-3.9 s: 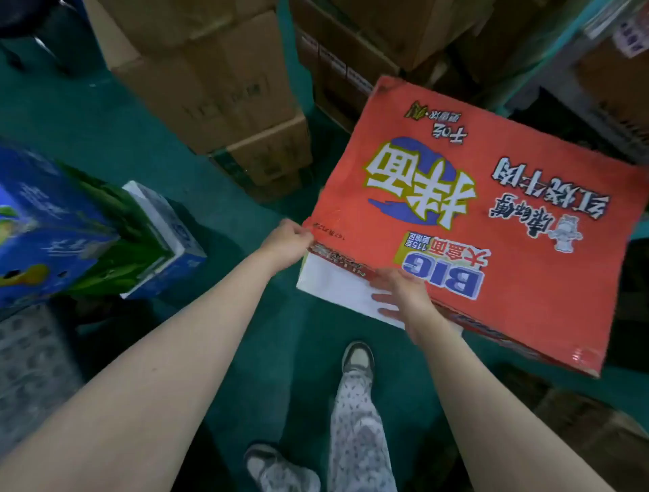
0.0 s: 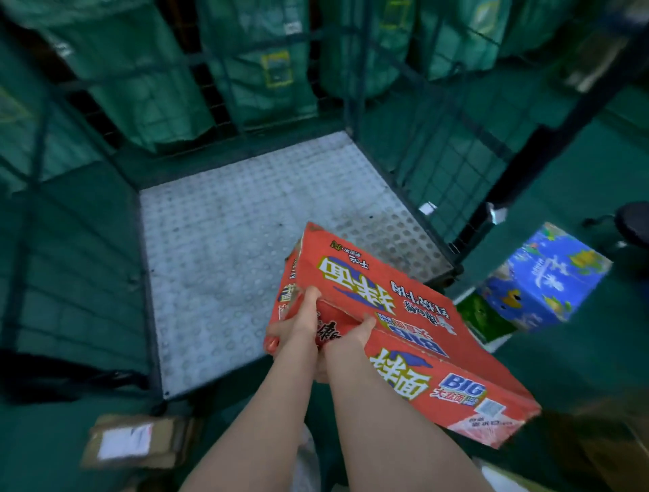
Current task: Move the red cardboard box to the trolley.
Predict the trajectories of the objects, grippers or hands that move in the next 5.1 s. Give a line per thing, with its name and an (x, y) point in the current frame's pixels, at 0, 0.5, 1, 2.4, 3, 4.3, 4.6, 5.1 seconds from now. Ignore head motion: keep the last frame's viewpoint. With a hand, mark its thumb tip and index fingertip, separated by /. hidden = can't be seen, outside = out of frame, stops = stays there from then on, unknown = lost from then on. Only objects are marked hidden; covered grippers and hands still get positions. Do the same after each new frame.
orange-red BIG noodle box: hidden hidden (233, 182) (203, 209) (201, 209) (193, 212) stops

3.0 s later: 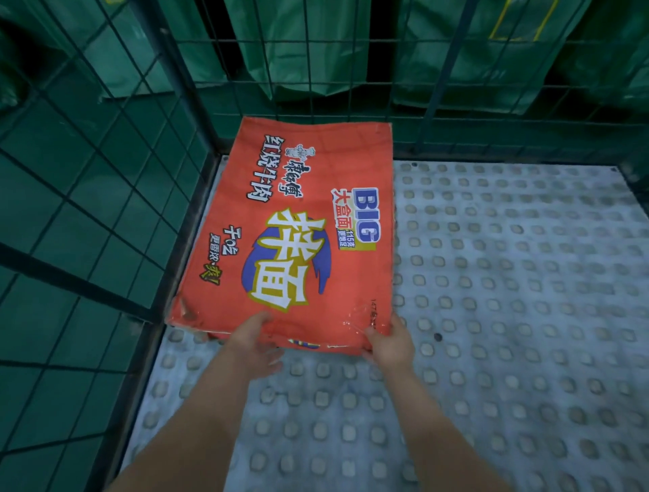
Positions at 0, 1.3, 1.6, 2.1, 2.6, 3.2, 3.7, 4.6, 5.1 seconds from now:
orange-red BIG noodle box: (299, 231) (284, 231) (284, 230) (278, 230) stops
left hand: (282, 320)/(287, 331) (264, 328)/(269, 327) (254, 322)/(261, 326) (284, 292)/(278, 288) unknown
right hand: (358, 328)/(367, 309) (352, 333)/(359, 311) (345, 325)/(363, 319) (470, 327)/(481, 307) unknown

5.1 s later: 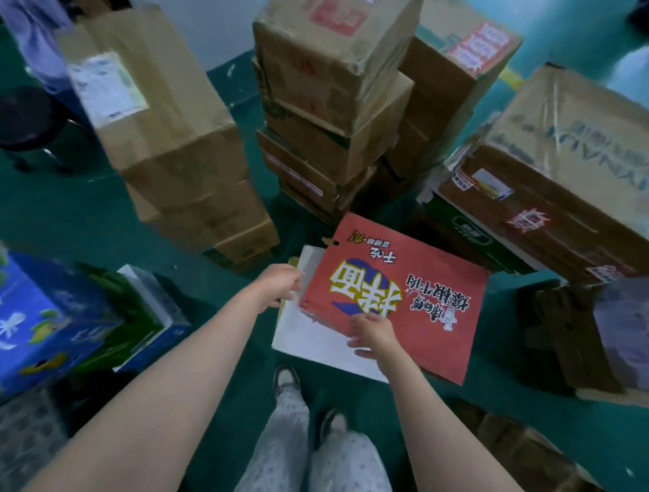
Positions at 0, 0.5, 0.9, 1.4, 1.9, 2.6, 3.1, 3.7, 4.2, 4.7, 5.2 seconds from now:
dark red noodle box: (398, 292) (398, 292) (395, 286) (398, 313) (387, 309) (337, 298) (280, 351) outside outside outside outside
left hand: (302, 272)/(307, 275) (316, 262)/(312, 266) (319, 279)/(308, 276) (308, 269)/(307, 264) (324, 280)/(311, 277) (301, 274)/(303, 299) (207, 348)/(235, 384) outside outside outside outside
right hand: (353, 318)/(350, 322) (336, 256)/(330, 258) (326, 247)/(327, 236) (323, 293)/(321, 285) (366, 287)/(374, 289) (328, 259)/(344, 255) (207, 291)/(210, 275) outside outside unknown

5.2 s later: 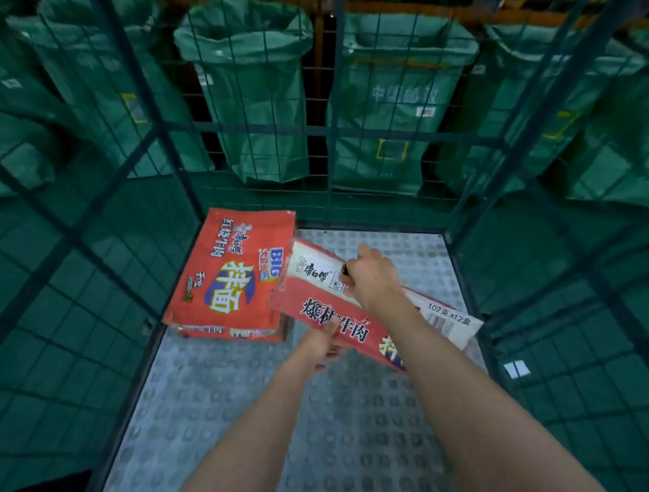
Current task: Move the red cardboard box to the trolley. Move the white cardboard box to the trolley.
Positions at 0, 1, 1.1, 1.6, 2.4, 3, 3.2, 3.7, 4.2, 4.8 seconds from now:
dark red noodle box: (370, 309) (356, 274) (357, 274) (351, 276) (342, 271) (344, 273) (342, 272) stops
left hand: (335, 315)/(346, 338) (309, 296)/(320, 301) (302, 294)/(313, 306) (302, 304)/(298, 318) (299, 311)/(293, 324) (296, 310)/(292, 327) (298, 315)/(301, 330) (324, 278)/(326, 290) (338, 279)/(343, 283) (419, 352)/(425, 377)
right hand: (348, 280)/(353, 268) (347, 327)/(336, 310) (351, 327)/(342, 314) (364, 336)/(350, 309) (355, 321)/(342, 310) (354, 326)/(340, 314) (354, 330)/(342, 315) (376, 305)/(368, 297) (390, 303)/(385, 299) (485, 421)/(476, 419)

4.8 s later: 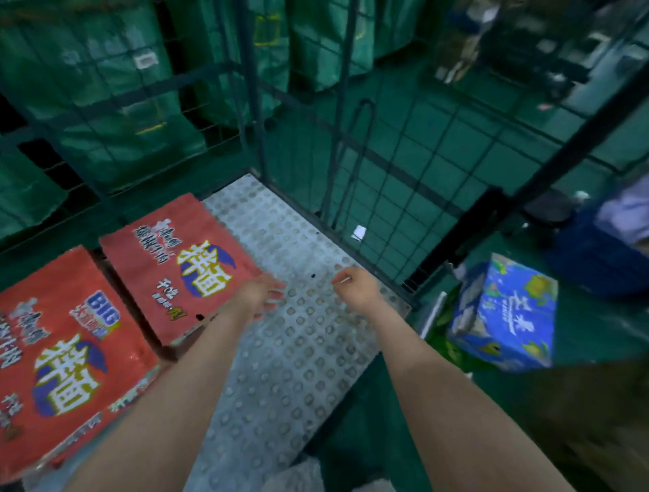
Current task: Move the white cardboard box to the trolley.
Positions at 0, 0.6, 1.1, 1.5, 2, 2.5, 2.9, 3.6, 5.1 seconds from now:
left hand: (272, 275)/(285, 288) (467, 370)/(480, 399) (521, 439)/(522, 462) (513, 465)/(508, 479) outside outside (516, 452)/(499, 458) (441, 394)/(438, 384) (356, 381)/(364, 355)
right hand: (337, 281)/(333, 285) (514, 425)/(509, 429) outside outside outside outside (489, 484)/(521, 471) (469, 427)/(482, 413) (365, 391)/(367, 367)

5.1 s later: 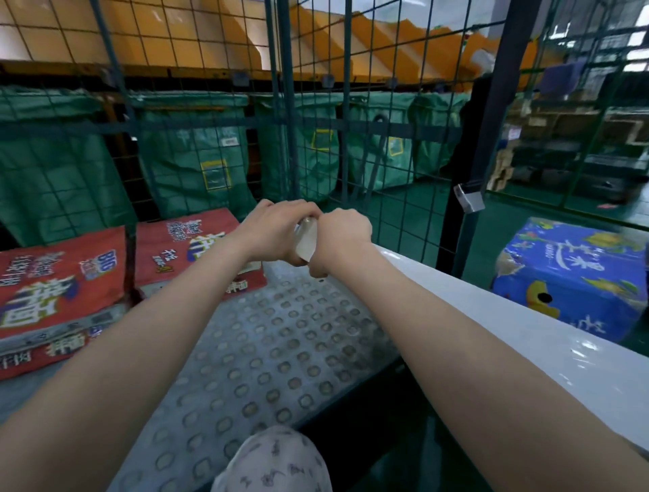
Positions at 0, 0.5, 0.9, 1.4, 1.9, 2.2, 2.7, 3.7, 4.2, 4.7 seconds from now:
white ART ME box: (507, 335) (364, 338) (390, 384) (397, 389) (389, 376) (366, 332) (333, 247) (321, 265) (328, 259) (300, 246)
left hand: (310, 262)/(322, 220) (247, 264)/(238, 236) (287, 301)/(286, 312) (354, 383)/(344, 380) (341, 376)/(335, 377) (312, 330)/(279, 325) (298, 305)/(296, 327) (307, 284)/(300, 273) (308, 300)/(300, 276) (273, 277)/(279, 264)
right hand: (316, 261)/(323, 232) (354, 278)/(377, 248) (349, 363)/(367, 346) (405, 399)/(429, 388) (408, 416)/(416, 427) (357, 366)/(363, 378) (328, 289)/(360, 290) (321, 296)/(328, 303) (315, 278)/(322, 286) (307, 268)/(306, 269)

